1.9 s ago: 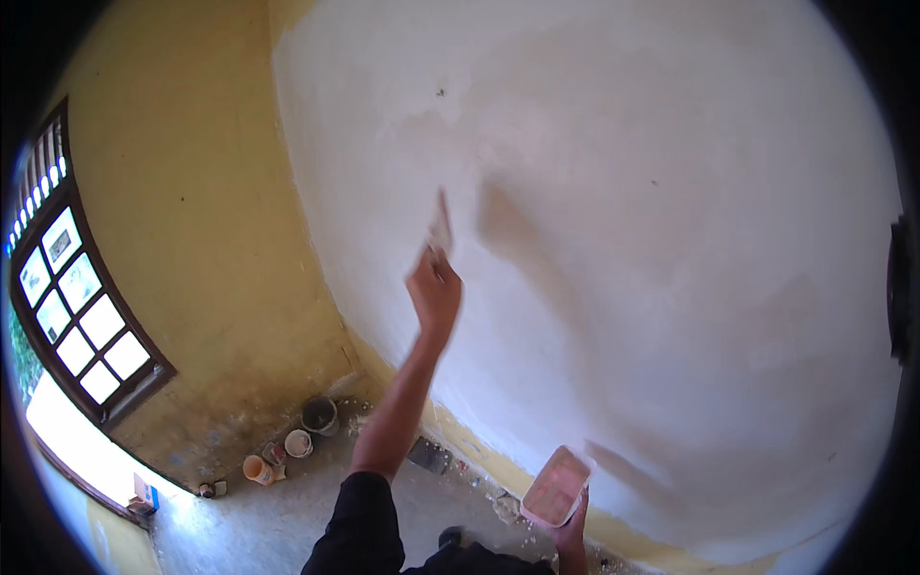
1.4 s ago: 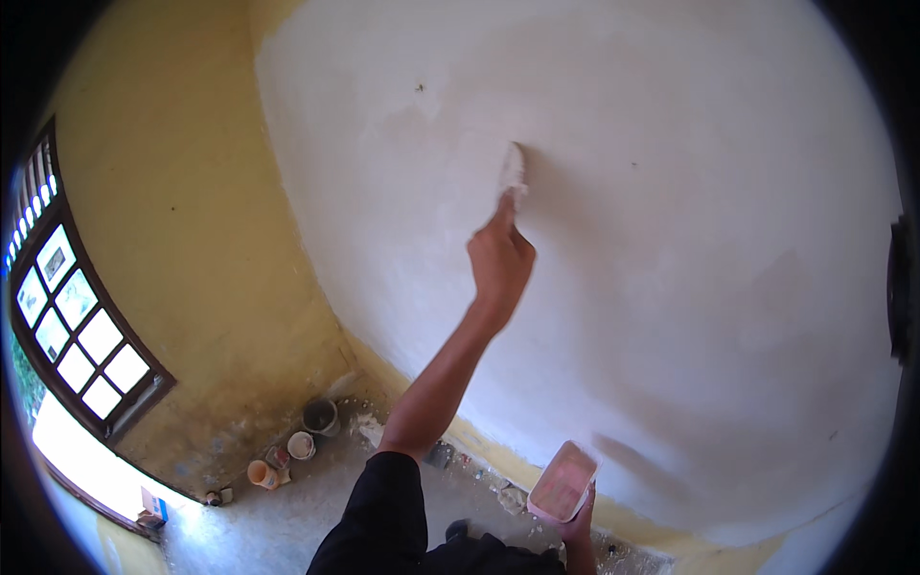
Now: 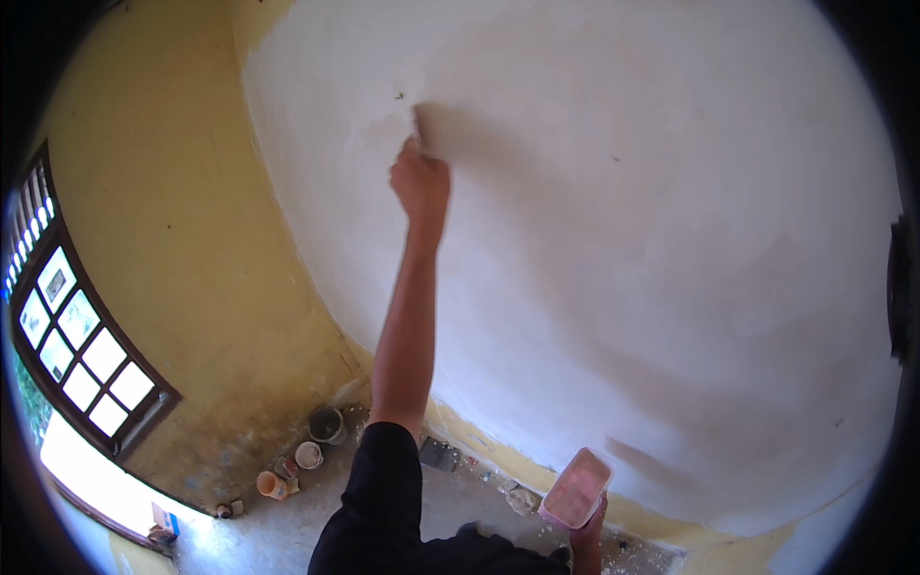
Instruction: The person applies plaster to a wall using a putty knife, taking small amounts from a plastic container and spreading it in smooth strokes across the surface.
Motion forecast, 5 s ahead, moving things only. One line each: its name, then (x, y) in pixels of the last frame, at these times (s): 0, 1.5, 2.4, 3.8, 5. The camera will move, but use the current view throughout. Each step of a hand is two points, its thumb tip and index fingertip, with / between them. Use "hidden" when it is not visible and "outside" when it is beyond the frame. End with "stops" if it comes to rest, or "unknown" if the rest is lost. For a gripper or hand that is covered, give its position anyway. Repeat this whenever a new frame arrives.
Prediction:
red plaster-covered putty knife: (417, 129) (378, 136) (515, 188) (456, 215) (550, 202)
left hand: (426, 152)/(423, 146) (374, 172)/(373, 149) (501, 244)/(521, 204) (442, 264)/(458, 229) (540, 280)/(549, 220)
right hand: (600, 492)/(591, 477) (585, 498)/(579, 482) (589, 498)/(573, 483) (592, 499)/(575, 488) (594, 501)/(580, 488)

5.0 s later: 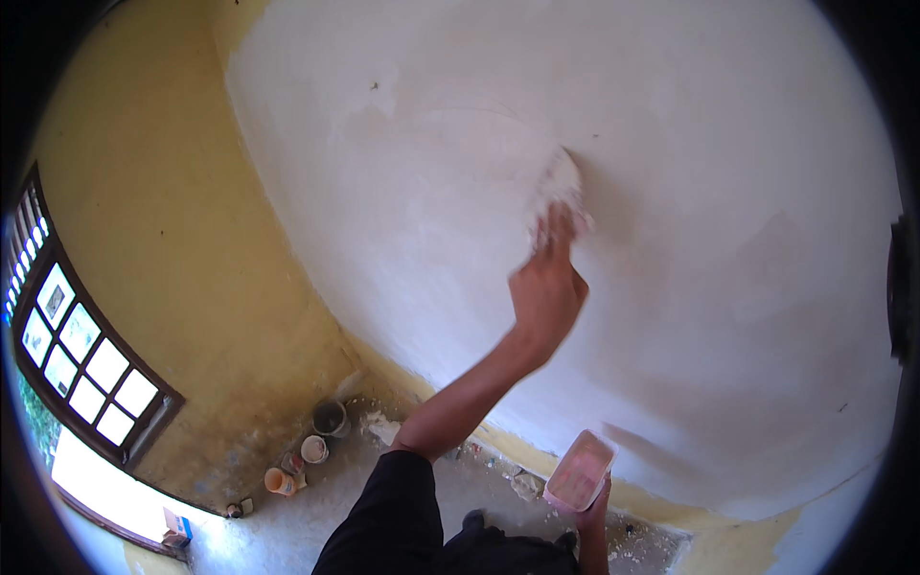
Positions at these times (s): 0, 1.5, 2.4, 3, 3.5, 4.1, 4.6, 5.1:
red plaster-covered putty knife: (559, 190) (521, 132) (484, 302) (589, 216) (535, 216) (425, 167) (610, 314) (532, 442)
pink plastic container: (579, 473) (584, 467) (577, 472) (580, 475) (584, 467) (579, 461) (582, 461) (554, 456)
left hand: (553, 262)/(560, 206) (510, 209)/(520, 154) (488, 318)/(484, 289) (579, 281)/(590, 230) (533, 267)/(545, 229) (438, 193)/(433, 175) (580, 354)/(598, 321) (520, 447)/(516, 445)
right hand: (610, 474)/(595, 463) (614, 471)/(598, 457) (588, 478)/(591, 462) (603, 482)/(598, 469) (609, 473)/(604, 458) (606, 464)/(592, 452) (611, 462)/(604, 449) (575, 463)/(570, 448)

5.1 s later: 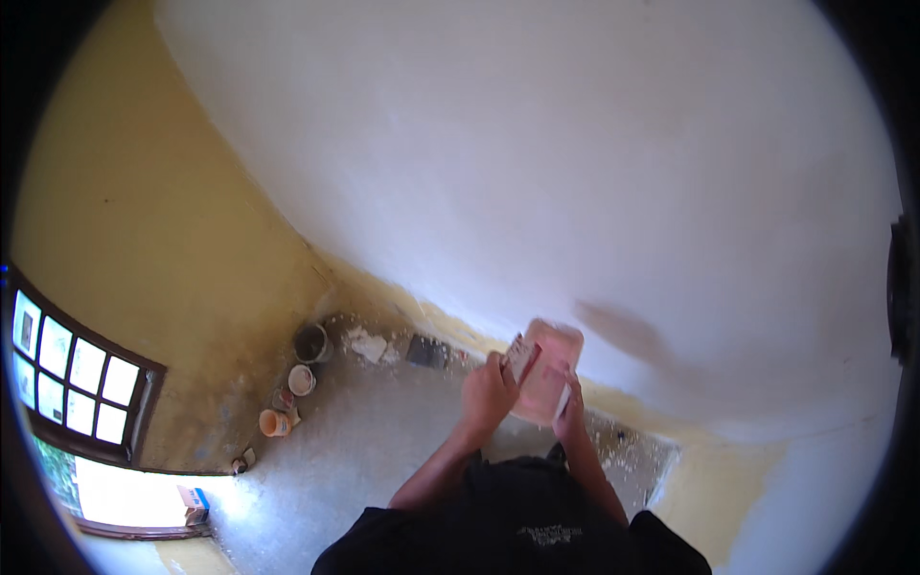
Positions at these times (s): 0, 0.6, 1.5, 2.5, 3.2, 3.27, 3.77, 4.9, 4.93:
red plaster-covered putty knife: (520, 359) (490, 358) (467, 374) (496, 205) (371, 174) (387, 153) (421, 197) (425, 202) (411, 201)
pink plastic container: (546, 372) (510, 371) (486, 374) (560, 389) stops
left hand: (508, 366)/(503, 364) (484, 369)/(480, 360) (449, 377)/(448, 367) (495, 251)/(494, 209) (377, 191)/(379, 180) (397, 182)/(391, 163) (424, 223)/(423, 214) (414, 218)/(418, 209) (402, 211)/(406, 203)
right hand: (570, 379)/(562, 361) (532, 377)/(527, 361) (493, 381)/(501, 371) (581, 392)/(582, 386) stops

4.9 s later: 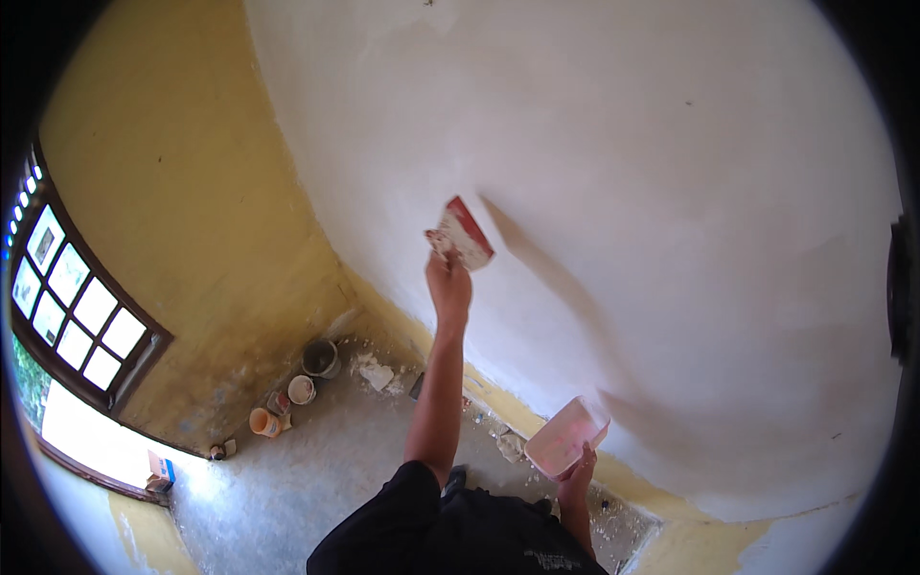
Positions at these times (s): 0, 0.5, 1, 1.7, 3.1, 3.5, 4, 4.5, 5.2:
red plaster-covered putty knife: (460, 236) (488, 121) (445, 175) (426, 180) (507, 242) (534, 356) (530, 398) (544, 407) (551, 412)
pink plastic container: (566, 438) (582, 440) (579, 441) (575, 443) (571, 429) (564, 422) (551, 418) (556, 422) (561, 426)
left hand: (451, 243)/(455, 237) (497, 163)/(495, 141) (452, 212)/(443, 185) (436, 197)/(442, 198) (516, 274)/(507, 250) (521, 364)/(519, 362) (522, 406)/(520, 405) (540, 413)/(535, 412) (538, 414)/(536, 415)
right hand: (587, 442)/(585, 435) (602, 452)/(598, 444) (595, 449)/(593, 441) (595, 450)/(590, 443) (591, 437)/(587, 431) (589, 433)/(583, 422) (574, 430)/(574, 416) (572, 433)/(573, 423) (574, 434)/(579, 426)

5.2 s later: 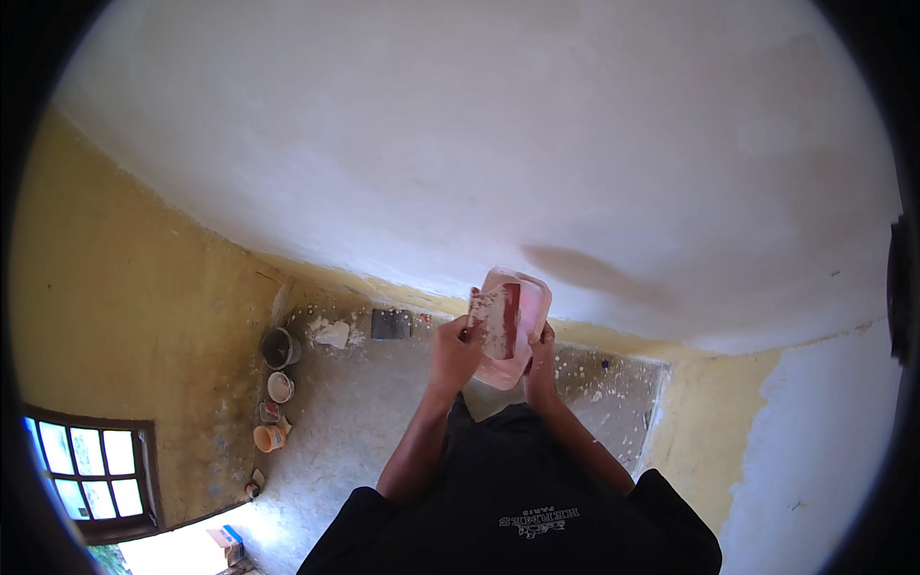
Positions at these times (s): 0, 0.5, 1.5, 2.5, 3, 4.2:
red plaster-covered putty knife: (496, 319) (423, 277) (353, 170) (448, 170) (322, 137) (453, 132)
left hand: (483, 327)/(482, 327) (413, 294)/(416, 280) (381, 201)/(358, 179) (445, 210)/(438, 192) (339, 161)/(321, 147) (452, 183)/(440, 150)

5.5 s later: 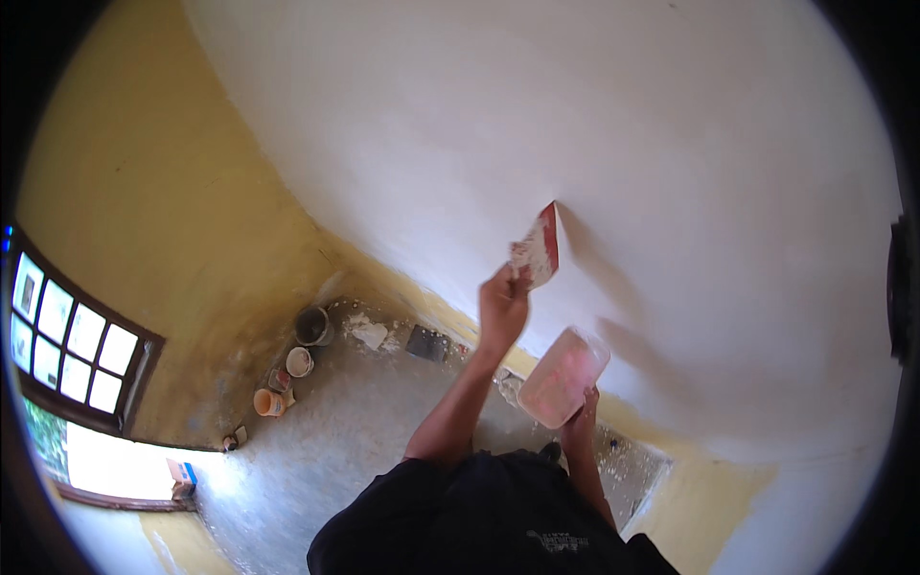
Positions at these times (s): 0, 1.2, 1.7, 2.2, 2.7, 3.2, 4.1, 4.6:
red plaster-covered putty knife: (538, 249) (546, 374) (543, 364) (443, 234) (443, 185) (488, 237) (441, 195) (444, 248)
left hand: (526, 274)/(528, 257) (539, 380)/(540, 374) (526, 371)/(535, 359) (440, 260)/(443, 257) (453, 213)/(444, 196) (492, 259)/(485, 237) (454, 233)/(446, 213) (451, 269)/(450, 257)

